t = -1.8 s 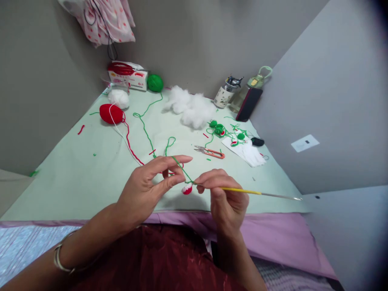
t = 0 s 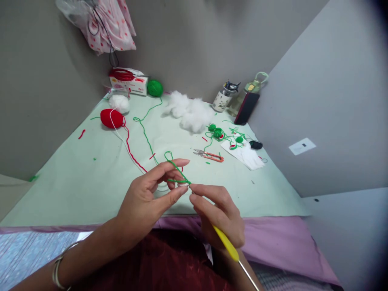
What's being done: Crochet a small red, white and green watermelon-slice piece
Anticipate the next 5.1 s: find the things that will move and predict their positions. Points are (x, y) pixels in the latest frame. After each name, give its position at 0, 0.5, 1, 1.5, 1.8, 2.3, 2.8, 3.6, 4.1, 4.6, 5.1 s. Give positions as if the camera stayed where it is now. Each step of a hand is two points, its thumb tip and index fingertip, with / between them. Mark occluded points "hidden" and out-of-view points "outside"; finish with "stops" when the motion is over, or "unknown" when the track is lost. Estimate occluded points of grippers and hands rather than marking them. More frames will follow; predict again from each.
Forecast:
yellow-handled crochet hook: (227, 243) (226, 250) (229, 243) (232, 237) (213, 233) (237, 187) (210, 212) (226, 177) (237, 200) (199, 226) (230, 204)
left hand: (186, 185)/(186, 163) (182, 177)/(187, 166) (182, 175)/(187, 166) (188, 185)/(186, 168) (190, 186)/(189, 162) (188, 186)/(189, 162) (187, 179)/(189, 165) (186, 181)/(189, 168) (185, 182)/(186, 168) (187, 180)/(190, 167) (184, 179)/(184, 161)

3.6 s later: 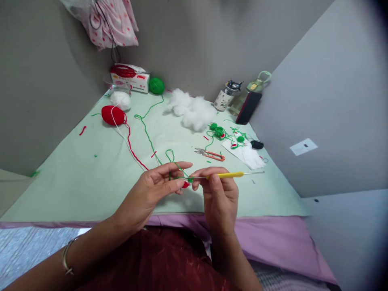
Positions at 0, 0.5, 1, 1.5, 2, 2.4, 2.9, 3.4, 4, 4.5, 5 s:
yellow-handled crochet hook: (229, 175) (240, 198) (201, 224) (234, 202) (227, 181) (228, 176) (229, 176) (222, 174) (186, 214) (222, 168) (216, 163)
small red, white and green crochet piece: (187, 183) (185, 184) (187, 182) (184, 180) (187, 184) (189, 191) (184, 194) (174, 182) (166, 173) (168, 178) (173, 179)
green yarn strand: (179, 168) (178, 168) (179, 170) (174, 164) (177, 164) (177, 166) (181, 166) (161, 159) (155, 154) (161, 159) (164, 160)
left hand: (189, 179)/(191, 166) (187, 180)/(189, 166) (190, 178)/(192, 165) (187, 177)/(186, 159) (188, 175)/(191, 159) (182, 172)/(190, 163) (186, 166)/(196, 162) (175, 170)/(176, 149) (169, 168)/(170, 147) (171, 168)/(176, 152) (173, 173)/(176, 155)
right hand: (212, 174)/(202, 175) (209, 189)/(199, 186) (183, 193)/(176, 186) (204, 188)/(196, 183) (203, 178)/(196, 179) (211, 176)/(202, 182) (207, 182)/(197, 186) (197, 172)/(185, 176) (173, 183)/(160, 175) (201, 167)/(192, 171) (198, 163)/(188, 168)

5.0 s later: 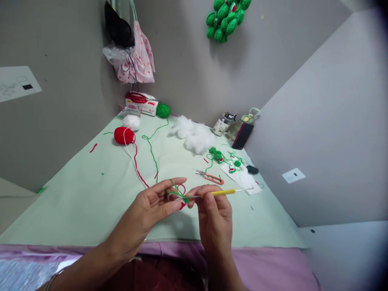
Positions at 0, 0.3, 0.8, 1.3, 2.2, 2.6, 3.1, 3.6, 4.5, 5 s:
yellow-handled crochet hook: (222, 192) (229, 198) (201, 249) (206, 251) (196, 242) (204, 252) (241, 215) (229, 218) (205, 243) (221, 210)
small red, white and green crochet piece: (183, 204) (183, 204) (180, 202) (180, 202) (189, 204) (191, 208) (187, 210) (187, 206) (185, 202) (190, 208)
green yarn strand: (175, 185) (174, 187) (172, 185) (173, 185) (180, 196) (181, 192) stops
left hand: (184, 199)/(185, 180) (183, 200)/(185, 181) (185, 199)/(183, 177) (181, 192)/(183, 178) (184, 205)/(200, 192) (191, 207)/(191, 182) (187, 207)/(190, 182) (186, 201)/(193, 190) (193, 204)/(193, 185) (193, 208)/(191, 186)
right hand: (207, 191)/(199, 195) (208, 197)/(199, 199) (190, 211)/(179, 206) (187, 214)/(183, 208) (194, 210)/(186, 201) (186, 215)/(188, 213) (218, 206)/(208, 207) (201, 207)/(195, 205) (189, 209)/(186, 204) (198, 201)/(193, 200)

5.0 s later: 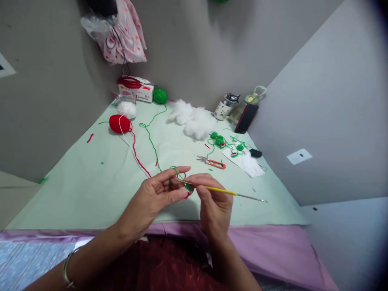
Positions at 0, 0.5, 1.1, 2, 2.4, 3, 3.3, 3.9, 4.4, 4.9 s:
yellow-handled crochet hook: (221, 191) (230, 181) (210, 246) (200, 247) (231, 193) (230, 185) (221, 182) (222, 207) (229, 189) (210, 220)
small red, white and green crochet piece: (189, 190) (185, 191) (180, 186) (185, 194) (182, 191) (180, 188) (185, 190) (181, 188) (183, 191) (182, 193)
green yarn strand: (178, 174) (175, 174) (170, 173) (174, 174) (174, 173) (174, 171) (174, 172) (171, 173) (175, 174) (179, 178)
left hand: (191, 190)/(190, 169) (187, 188)/(186, 170) (180, 184)/(182, 169) (189, 192)/(185, 166) (183, 186)/(185, 167) (182, 182)/(185, 167) (187, 189)/(186, 170) (185, 187)/(184, 169) (184, 186)/(186, 170) (187, 185)/(190, 175)
right hand: (196, 183)/(191, 182) (211, 182)/(200, 185) (187, 209)/(180, 200) (186, 203)/(175, 199) (207, 187)/(196, 188) (208, 180)/(199, 181) (201, 179)/(193, 180) (196, 196)/(184, 193) (208, 185)/(197, 187) (190, 196)/(184, 187)

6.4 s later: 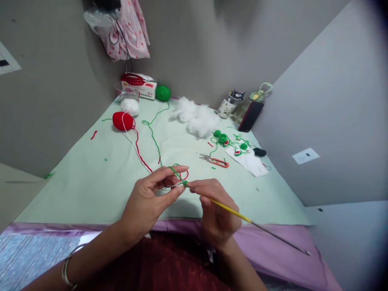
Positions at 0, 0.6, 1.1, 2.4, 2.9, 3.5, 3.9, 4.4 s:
yellow-handled crochet hook: (232, 212) (212, 225) (232, 202) (223, 181) (226, 194) (192, 210) (189, 216) (188, 226)
small red, white and green crochet piece: (184, 184) (182, 188) (182, 185) (191, 188) (195, 185) (186, 182) (182, 184) (185, 198)
green yarn strand: (175, 172) (176, 172) (174, 170) (182, 171) (181, 165) (179, 166) (178, 171) (175, 182)
left hand: (187, 186)/(187, 170) (185, 187)/(187, 167) (184, 179)/(186, 166) (190, 183)/(192, 172) (190, 177)/(186, 162) (191, 179)/(189, 165) (186, 179)/(187, 170) (187, 190)/(187, 182)
right hand: (201, 197)/(192, 192) (195, 196)/(184, 191) (208, 192)/(197, 187) (203, 178)/(197, 177) (197, 182)/(198, 180) (192, 194)/(186, 182) (188, 199)/(178, 185) (208, 206)/(197, 202)

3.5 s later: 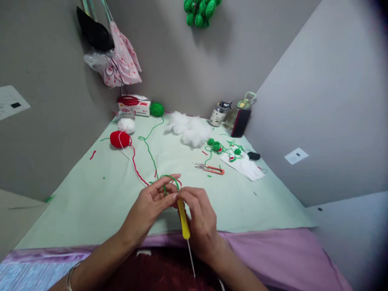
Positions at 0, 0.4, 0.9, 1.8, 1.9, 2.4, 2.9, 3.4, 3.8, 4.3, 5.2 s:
yellow-handled crochet hook: (183, 219) (181, 226) (180, 235) (176, 196) (175, 191) (180, 186) (175, 178) (179, 179) (182, 180) (182, 182) (205, 189)
small red, white and green crochet piece: (178, 192) (173, 194) (176, 208) (178, 177) (178, 171) (176, 170) (170, 165) (175, 166) (176, 167) (176, 167) (183, 192)
orange thread snips: (211, 169) (211, 169) (211, 169) (211, 169) (211, 169) (211, 169) (206, 166) (185, 171) (181, 170) (205, 155) (214, 163)
green yarn strand: (171, 178) (170, 183) (167, 193) (173, 165) (175, 161) (173, 158) (164, 158) (169, 158) (170, 160) (170, 160) (169, 177)
left hand: (181, 189)/(181, 176) (176, 190)/(179, 181) (178, 200)/(179, 192) (182, 172)/(181, 168) (183, 168)/(184, 162) (182, 167)/(181, 159) (171, 163)/(172, 155) (176, 163)/(176, 155) (178, 165)/(177, 156) (177, 164)/(177, 157) (187, 188)/(181, 173)
right hand: (184, 204)/(176, 192) (180, 209)/(169, 196) (197, 214)/(185, 210) (180, 175)/(179, 178) (183, 168)/(180, 173) (188, 174)/(188, 178) (213, 170)/(208, 171) (195, 172)/(185, 184) (186, 173)/(180, 177) (211, 154)/(198, 162) (189, 186)/(180, 184)

